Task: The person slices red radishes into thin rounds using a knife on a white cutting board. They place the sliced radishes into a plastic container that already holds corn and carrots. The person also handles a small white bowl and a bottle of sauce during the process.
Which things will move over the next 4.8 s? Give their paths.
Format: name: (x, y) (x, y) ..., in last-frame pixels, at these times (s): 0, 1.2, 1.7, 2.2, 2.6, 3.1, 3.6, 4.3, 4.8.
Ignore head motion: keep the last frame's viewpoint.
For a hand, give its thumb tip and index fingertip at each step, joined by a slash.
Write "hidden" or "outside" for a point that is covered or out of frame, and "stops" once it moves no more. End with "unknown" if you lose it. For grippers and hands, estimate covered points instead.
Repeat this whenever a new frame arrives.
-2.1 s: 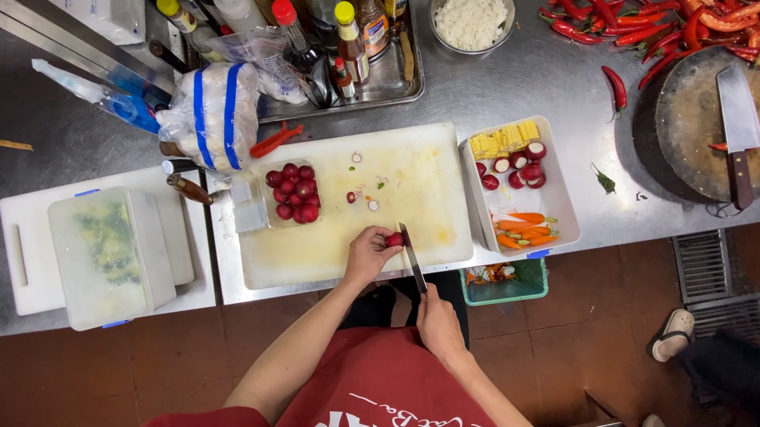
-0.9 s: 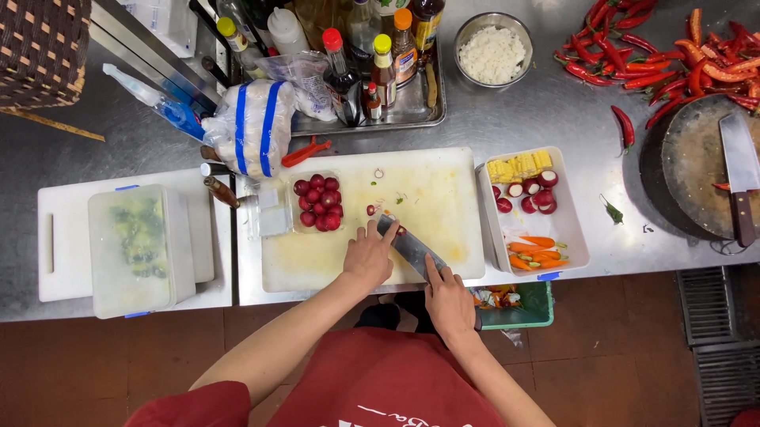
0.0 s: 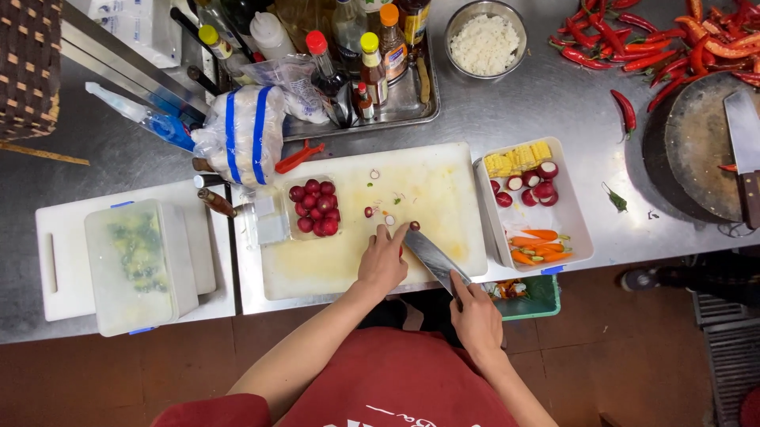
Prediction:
left hand: (397, 259)/(406, 222) (414, 260)/(411, 263) (415, 261)/(413, 263) (415, 261)/(414, 263) (415, 261)/(413, 264) (412, 262)/(409, 266) (413, 260)/(409, 266) (417, 257)/(417, 260) (423, 262)/(418, 254)
right hand: (457, 301)/(454, 271) (445, 290)/(445, 286) (443, 293)/(442, 288) (449, 308)/(448, 307) (443, 296)/(441, 290) (441, 312)/(440, 294) (442, 319)/(442, 296) (441, 302)/(440, 286) (447, 296)/(446, 286)

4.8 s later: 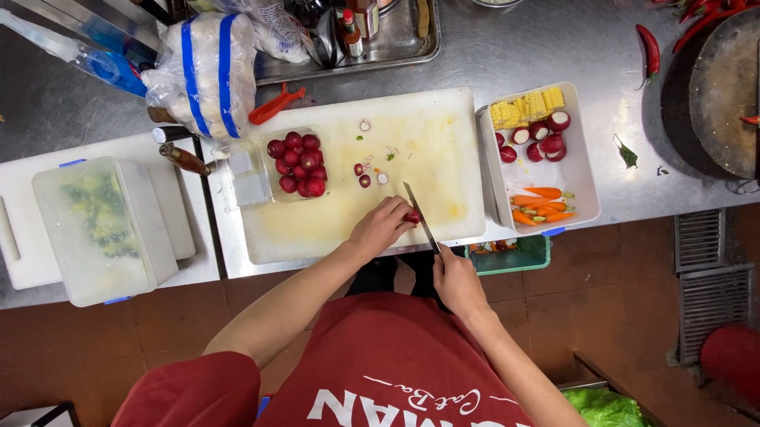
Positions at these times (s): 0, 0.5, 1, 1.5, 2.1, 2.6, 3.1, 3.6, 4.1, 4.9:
kitchen knife with dark handle: (424, 224) (423, 229) (427, 236) (426, 242) (425, 243) (422, 236) (437, 228) (424, 232) (425, 237) (424, 247)
right hand: (439, 260)/(437, 248) (440, 265)/(437, 254) (445, 272)/(442, 260) (445, 283)/(441, 264) (444, 284)/(440, 265) (441, 277)/(437, 255) (450, 270)/(448, 254) (441, 269)/(437, 253) (440, 275)/(437, 262) (440, 288)/(436, 269)

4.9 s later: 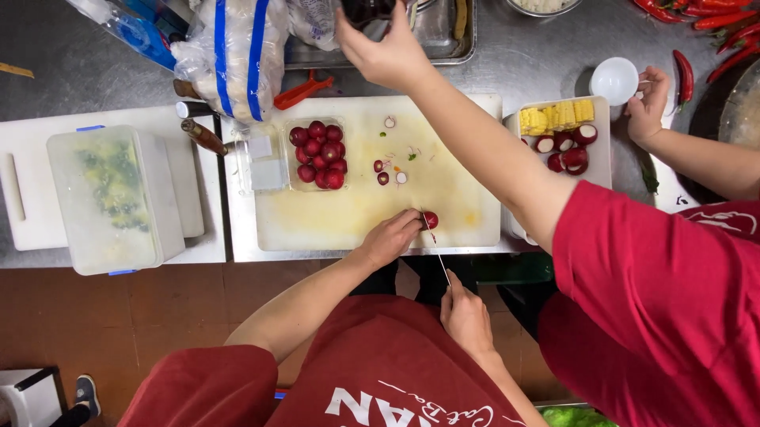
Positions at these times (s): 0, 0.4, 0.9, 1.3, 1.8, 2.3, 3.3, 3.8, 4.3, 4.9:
kitchen knife with dark handle: (437, 250) (437, 250) (439, 253) (438, 253) (436, 248) (432, 234) (444, 242) (448, 253) stops
right hand: (449, 293)/(447, 273) (449, 293)/(449, 268) (450, 298)/(451, 273) (450, 298)/(450, 274) (447, 291)/(449, 267) (443, 277)/(445, 253) (456, 279)/(455, 272) (460, 290)/(466, 305) (460, 290)/(465, 304) (459, 285)/(463, 298)

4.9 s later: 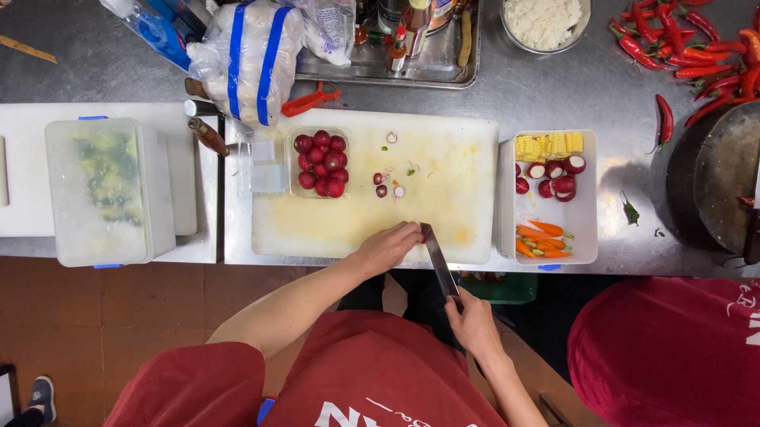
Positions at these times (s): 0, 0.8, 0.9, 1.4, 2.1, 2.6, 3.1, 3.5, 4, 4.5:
kitchen knife with dark handle: (439, 264) (434, 255) (433, 253) (463, 253) (460, 259) (455, 278) (447, 261) (428, 235) (426, 245) (411, 207)
red radish: (424, 232) (422, 236) (422, 236) (421, 234) (420, 234) (528, 198) hidden hidden hidden hidden
left hand: (409, 238)/(422, 238) (418, 241)/(417, 243) (417, 241)/(415, 243) (423, 244)/(420, 231) (421, 248)/(426, 229) (528, 211)/(534, 191) (432, 237)/(438, 216) (409, 225)/(410, 193) (409, 218)/(405, 186) (428, 253)/(436, 227)
right hand: (450, 301)/(453, 314) (446, 292)/(445, 282) (446, 290)/(443, 280) (460, 287)/(455, 301) (460, 293)/(454, 295) (455, 307)/(450, 311) (447, 297)/(449, 311) (436, 270)/(437, 271) (433, 277)/(439, 279) (432, 257)/(448, 213)

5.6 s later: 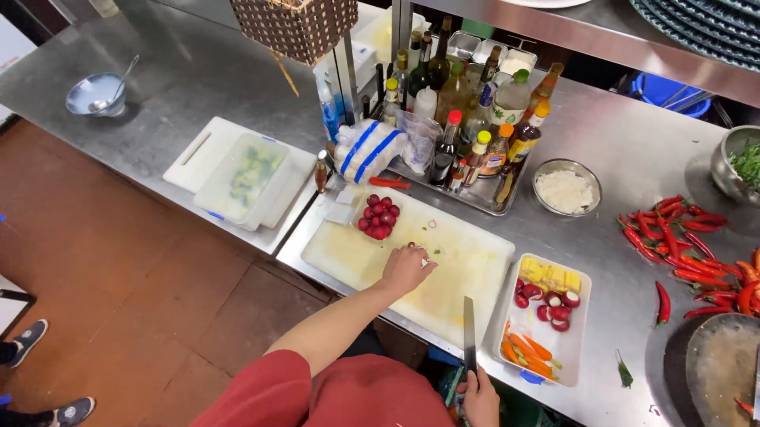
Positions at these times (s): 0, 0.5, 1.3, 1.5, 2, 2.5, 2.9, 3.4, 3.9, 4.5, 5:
kitchen knife with dark handle: (469, 336) (462, 332) (465, 332) (460, 318) (447, 310) (448, 315) (447, 316) (444, 333) (445, 303) (434, 296) (477, 310)
left hand: (435, 264)/(425, 261) (385, 217)/(378, 215) (437, 305)/(443, 296) (439, 309)/(441, 301) (439, 311)/(440, 310) (438, 313)/(440, 312) (437, 312)/(440, 312) (437, 311)/(440, 312) (434, 301)/(440, 291) (400, 283)/(418, 258) (432, 312)/(440, 298)
right hand: (474, 371)/(472, 364) (462, 372)/(466, 359) (465, 368)/(463, 366) (458, 348)/(460, 347) (446, 347)/(448, 340) (444, 350)/(446, 342) (443, 350)/(445, 343) (440, 370)/(441, 368) (445, 342)/(453, 322) (442, 331)/(440, 306) (468, 347)/(478, 332)

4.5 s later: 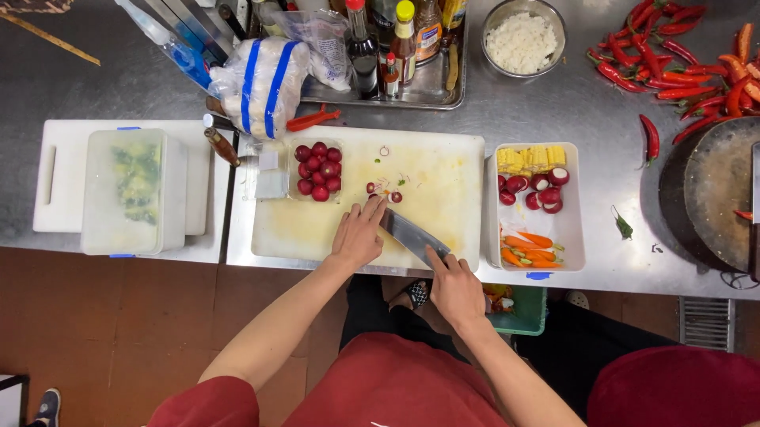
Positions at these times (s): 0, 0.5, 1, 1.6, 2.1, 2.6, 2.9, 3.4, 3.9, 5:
kitchen knife with dark handle: (418, 240) (469, 237) (428, 245) (426, 253) (422, 247) (423, 260) (423, 260) (421, 253) (441, 257) (447, 260)
left hand: (376, 238)/(385, 203) (421, 252)/(424, 232) (410, 246)/(409, 249) (410, 247)/(409, 249) (409, 247)/(410, 249) (409, 246)/(409, 250) (409, 247)/(408, 249) (409, 245)/(408, 248) (410, 244)/(414, 244) (403, 227)/(409, 208)
right hand: (439, 274)/(428, 249) (472, 281)/(478, 259) (440, 280)/(438, 275) (437, 289)/(437, 282) (434, 282)/(434, 270) (436, 312)/(434, 283) (434, 312)/(432, 283) (430, 304)/(430, 276) (446, 299)/(449, 280) (452, 299)/(452, 283)

